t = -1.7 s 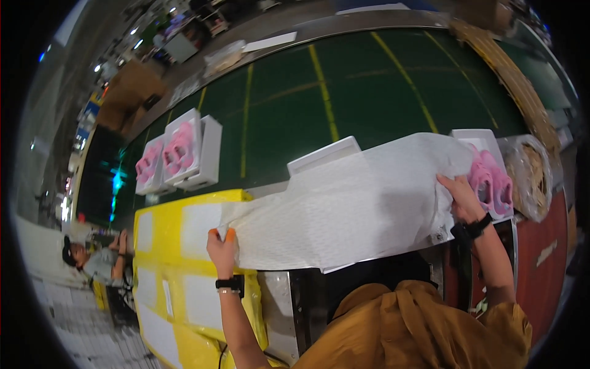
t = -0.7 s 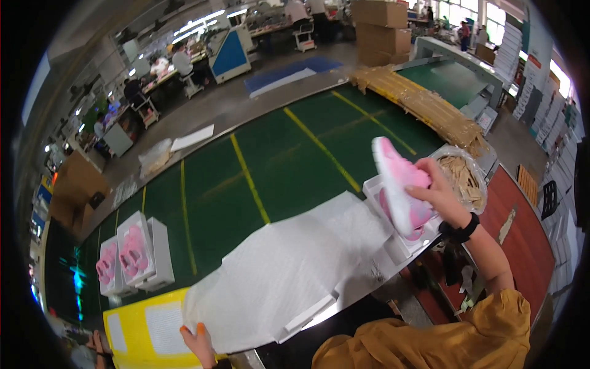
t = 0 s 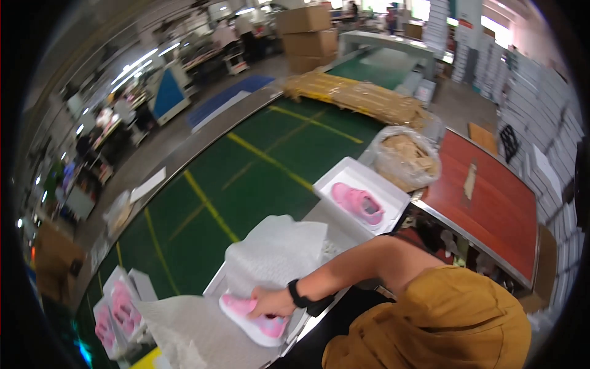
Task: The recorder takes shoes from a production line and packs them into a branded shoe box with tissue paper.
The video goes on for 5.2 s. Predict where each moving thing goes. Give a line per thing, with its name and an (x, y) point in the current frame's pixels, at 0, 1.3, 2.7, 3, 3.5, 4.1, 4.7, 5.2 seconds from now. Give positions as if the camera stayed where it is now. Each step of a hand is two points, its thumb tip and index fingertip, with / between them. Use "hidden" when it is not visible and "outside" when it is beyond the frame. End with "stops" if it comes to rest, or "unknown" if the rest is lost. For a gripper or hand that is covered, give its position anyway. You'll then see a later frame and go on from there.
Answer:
white tissue paper sheet: (244, 288) (291, 270) (266, 294) (272, 301) hidden hidden hidden hidden
pink child's sneaker: (358, 203) (328, 196) hidden hidden hidden hidden hidden hidden
white GEOX box lid: (361, 196) (361, 196) (361, 196) (361, 196) (287, 260) (265, 287) (262, 293) (275, 299)
white shoe box: (263, 337) (263, 337) (263, 337) (263, 337) hidden hidden (308, 289) (320, 222)
left hand: (211, 328)/(216, 309) (277, 283)/(264, 262) (264, 302)/(244, 277) (277, 303)/(251, 276) (240, 293)/(226, 271) (226, 300)/(216, 298) (241, 311)/(222, 311) (249, 327)/(260, 322)
right hand: (249, 320)/(249, 306) (351, 229)/(349, 222) (312, 317)/(296, 304) (364, 245)/(358, 225) (339, 260)/(319, 267) (251, 273)/(247, 254) (232, 255)/(233, 250) (274, 292)/(277, 263)

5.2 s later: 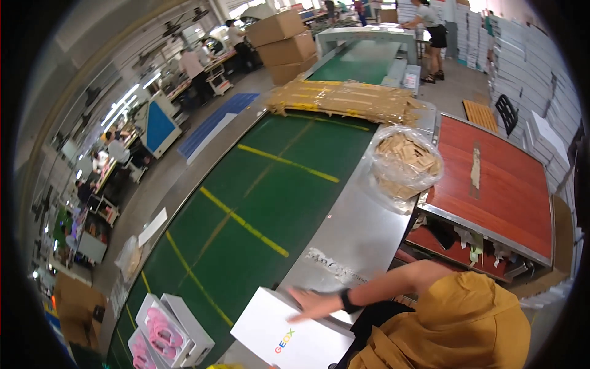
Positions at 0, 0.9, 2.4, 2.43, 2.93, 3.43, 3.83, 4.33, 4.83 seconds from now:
white GEOX box lid: (291, 336) (310, 98) hidden hidden hidden hidden hidden hidden hidden
white shoe box: (321, 254) (312, 111) hidden hidden hidden hidden hidden hidden hidden
white shoe box: (191, 332) (191, 332) (197, 326) (199, 330) (279, 322) (282, 326) stops
white GEOX box lid: (163, 330) (163, 330) (361, 228) stops
pink child's sneaker: (169, 329) (169, 329) (376, 206) (372, 207) (377, 194) stops
pink child's sneaker: (158, 336) (158, 336) (363, 228) (361, 228) (367, 218) stops
white tissue paper sheet: hidden hidden hidden hidden outside outside outside outside (250, 368)
left hand: (273, 359)/(283, 351) (233, 365)/(219, 358) (205, 348)/(199, 342) (207, 351)/(201, 345) outside outside outside outside outside
right hand: (292, 323)/(291, 292) (309, 189)/(299, 181) (402, 206)/(393, 189) (400, 201)/(393, 183) (337, 346)/(333, 341) (315, 349)/(301, 350) outside/(278, 366) (329, 289)/(323, 272) (331, 261)/(336, 236)

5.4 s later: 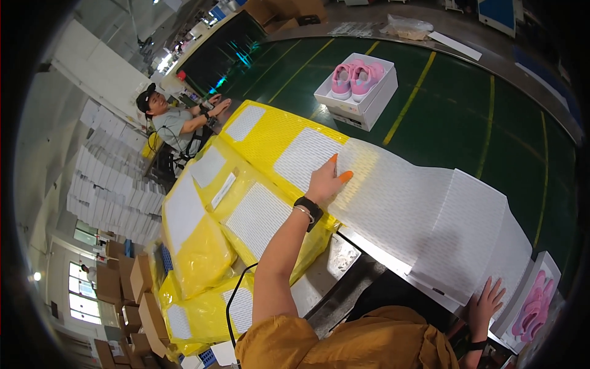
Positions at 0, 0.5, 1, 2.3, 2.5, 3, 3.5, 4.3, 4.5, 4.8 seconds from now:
pink child's sneaker: (539, 310) (539, 310) (539, 310) (539, 310) (539, 310) (539, 310) (537, 305) hidden (548, 256) (447, 221)
white tissue paper sheet: (438, 226) (436, 223) (434, 222) (432, 222) (432, 221) (436, 222) (431, 224) (433, 222) (431, 219) (425, 214)
left hand: (351, 174)/(335, 156) (349, 173)/(333, 154) (347, 171)/(332, 153) (345, 170)/(330, 152) (344, 169)/(330, 151) (346, 169)/(332, 152) (338, 169)/(331, 154) stops

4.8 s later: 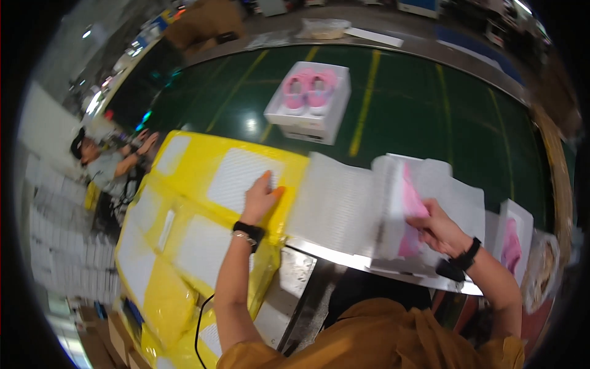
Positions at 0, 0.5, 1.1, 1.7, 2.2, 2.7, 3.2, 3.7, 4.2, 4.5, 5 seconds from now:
pink child's sneaker: (404, 210) (401, 221) (394, 226) (396, 223) (395, 226) (395, 226) hidden hidden hidden hidden hidden
pink child's sneaker: (511, 246) (511, 246) (511, 246) (511, 246) (511, 246) (511, 246) (511, 246) (511, 246) (507, 251) (515, 210) (441, 170)
white tissue paper sheet: (383, 214) (383, 214) (383, 214) (383, 214) (411, 218) (412, 214) (422, 206) (423, 226) (428, 226) (415, 207) (415, 207)
left hand: (282, 190)/(269, 174) (379, 256)/(366, 218) (397, 259)/(385, 223) (399, 260)/(387, 226) (322, 231)/(307, 213) (340, 215)/(333, 197) (449, 278)/(470, 267) (402, 250)/(405, 216) (420, 242)/(416, 227) (481, 248)/(491, 239) (424, 184)/(416, 168)
right hand: (410, 225)/(412, 210) (410, 227)/(419, 214) (404, 230)/(406, 222) (402, 246)/(404, 224) (430, 266)/(433, 234) (445, 273)/(457, 250) (448, 275)/(457, 254) (451, 281)/(462, 262) (500, 282)/(510, 273) (515, 261)/(526, 247) (450, 251)/(465, 227)

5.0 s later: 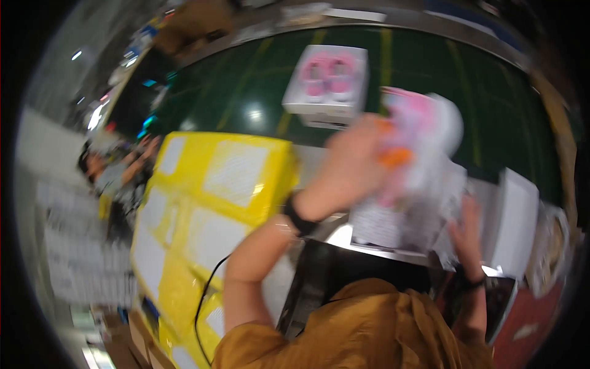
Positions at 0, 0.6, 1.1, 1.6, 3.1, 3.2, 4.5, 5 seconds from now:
white shoe box: (396, 217) (396, 217) (396, 217) (396, 217) (375, 220) (376, 220) hidden hidden
white GEOX box lid: (513, 222) (513, 222) (513, 222) (513, 222) (396, 185) (395, 187) (388, 193) (390, 194)
pink child's sneaker: (413, 138) (405, 181) hidden hidden hidden hidden hidden hidden
white tissue paper sheet: (410, 212) (430, 192) (350, 205) (363, 196) hidden hidden hidden hidden
left hand: (402, 155)/(392, 139) (404, 170)/(391, 173) (414, 170)/(410, 132) (392, 213)/(392, 169) (374, 209)/(359, 181) (373, 210)/(356, 182) (367, 164)/(348, 131) (377, 163)/(367, 139)
right hand: (450, 225)/(464, 199) (472, 226)/(472, 228) (380, 263)/(374, 225) (417, 257)/(414, 231) (417, 209)/(428, 174) (416, 213)/(425, 176) (417, 197)/(422, 163) (406, 190)/(404, 161)

